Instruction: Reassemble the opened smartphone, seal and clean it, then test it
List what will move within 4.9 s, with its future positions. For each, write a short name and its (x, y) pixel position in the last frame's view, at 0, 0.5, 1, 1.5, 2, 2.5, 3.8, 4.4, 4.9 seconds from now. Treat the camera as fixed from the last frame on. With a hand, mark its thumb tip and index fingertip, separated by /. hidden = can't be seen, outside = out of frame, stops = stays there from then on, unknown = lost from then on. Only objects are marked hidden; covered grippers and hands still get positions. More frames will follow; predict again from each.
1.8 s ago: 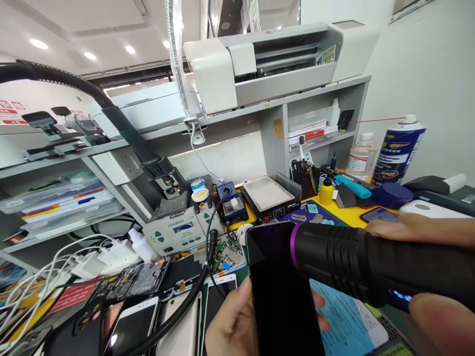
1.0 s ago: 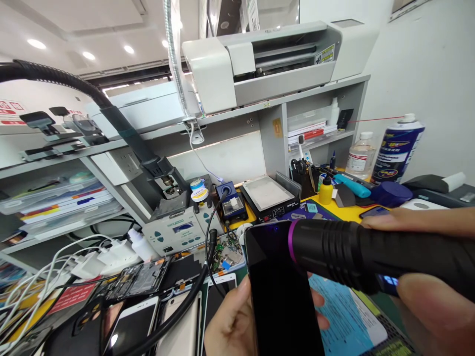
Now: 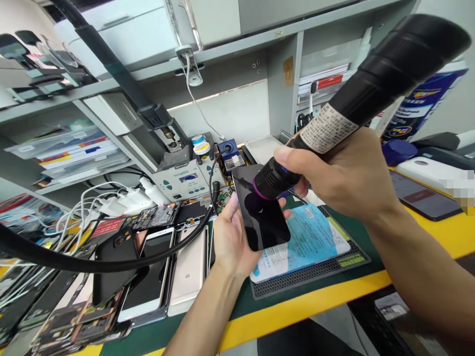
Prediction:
black UV flashlight: (345, 111) (330, 131) (306, 159) (351, 136) (388, 91) (396, 82) (375, 55) (406, 74) (430, 88)
left hand: (240, 192)/(261, 181) (237, 193)/(257, 180) (235, 191)/(256, 178) (233, 192)/(251, 175) (236, 193)/(257, 181) (239, 194)/(264, 185) (240, 194)/(268, 183) (240, 195)/(267, 183) (241, 196)/(267, 187)
right hand: (273, 152)/(295, 179) (268, 172)/(276, 182) (260, 199)/(271, 204) (280, 165)/(290, 176) (294, 134)/(319, 165) (300, 122)/(352, 153) (276, 110)/(298, 145) unknown

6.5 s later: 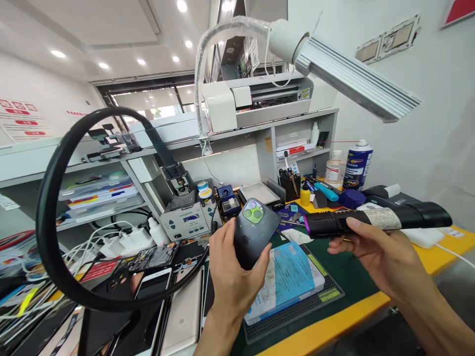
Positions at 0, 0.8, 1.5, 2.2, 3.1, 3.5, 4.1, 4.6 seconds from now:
dark gray smartphone: (253, 235) (263, 242) (261, 240) (264, 241) (268, 243) (286, 259) (290, 261) (291, 261)
black UV flashlight: (375, 220) (365, 258) (376, 243) (386, 231) (385, 238) (390, 243) (370, 235) (355, 235)
left hand: (261, 245)/(236, 219) (272, 251)/(251, 228) (272, 253)/(259, 246) (271, 254)/(259, 248) (274, 257)/(262, 250) (286, 274)/(278, 264) stops
right hand: (347, 222)/(345, 228) (325, 248)/(326, 226) unknown

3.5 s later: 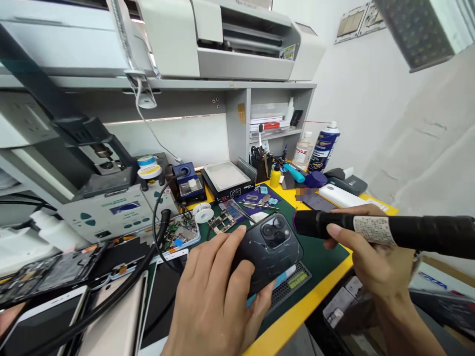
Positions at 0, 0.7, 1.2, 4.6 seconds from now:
dark gray smartphone: (260, 258) (264, 260) (266, 260) (213, 232)
black UV flashlight: (375, 229) (344, 219) (326, 218) hidden
left hand: (259, 276)/(251, 269) (259, 278)/(250, 269) (261, 278)/(248, 268) (214, 244)/(203, 235)
right hand: (327, 223)/(335, 218) (312, 224)/(331, 239) (303, 229)/(326, 241) (167, 156)/(170, 149)

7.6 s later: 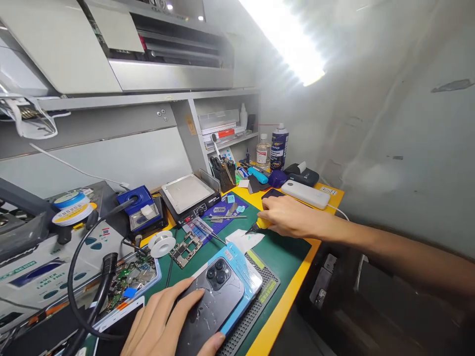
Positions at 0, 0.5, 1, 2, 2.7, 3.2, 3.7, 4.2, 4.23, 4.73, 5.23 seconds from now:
dark gray smartphone: hidden hidden hidden (207, 312) (199, 317) (197, 316) (197, 315) (198, 315) stops
small yellow squeeze bottle: (263, 222) (269, 215) (245, 182) (240, 185) stops
white cleaning wipe: (243, 239) (243, 239) (243, 239) (245, 237) (212, 267) (213, 273) (213, 267) (215, 274) (216, 273) (216, 272) (221, 250)
right hand: (274, 221)/(271, 224) (271, 221)/(269, 214) (241, 185)/(244, 180) (249, 232)/(252, 234) (220, 286)/(205, 273) (221, 290)/(204, 281) (219, 281)/(205, 277) (225, 286)/(209, 285) (227, 284)/(211, 283) (232, 282)/(213, 279) (226, 253)/(220, 259)

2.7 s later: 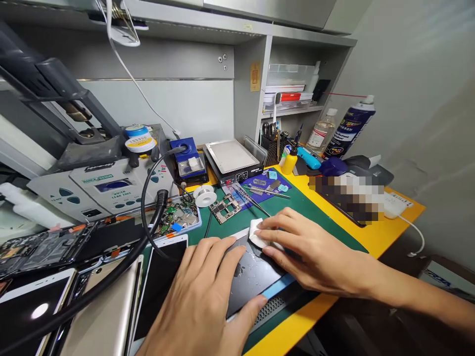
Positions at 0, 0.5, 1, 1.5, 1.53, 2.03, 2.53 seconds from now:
white cleaning wipe: (258, 233) (254, 238) (254, 231) (256, 238) (256, 237) (257, 236) (266, 218)
left hand: (249, 288)/(248, 253) (249, 287)/(245, 242) (250, 288)/(242, 236) stops
right hand: (269, 254)/(254, 237) (267, 259)/(249, 244) (267, 250)/(251, 240) (272, 256)/(256, 249) (274, 255)/(257, 248) (278, 255)/(261, 245) (280, 226)/(269, 229)

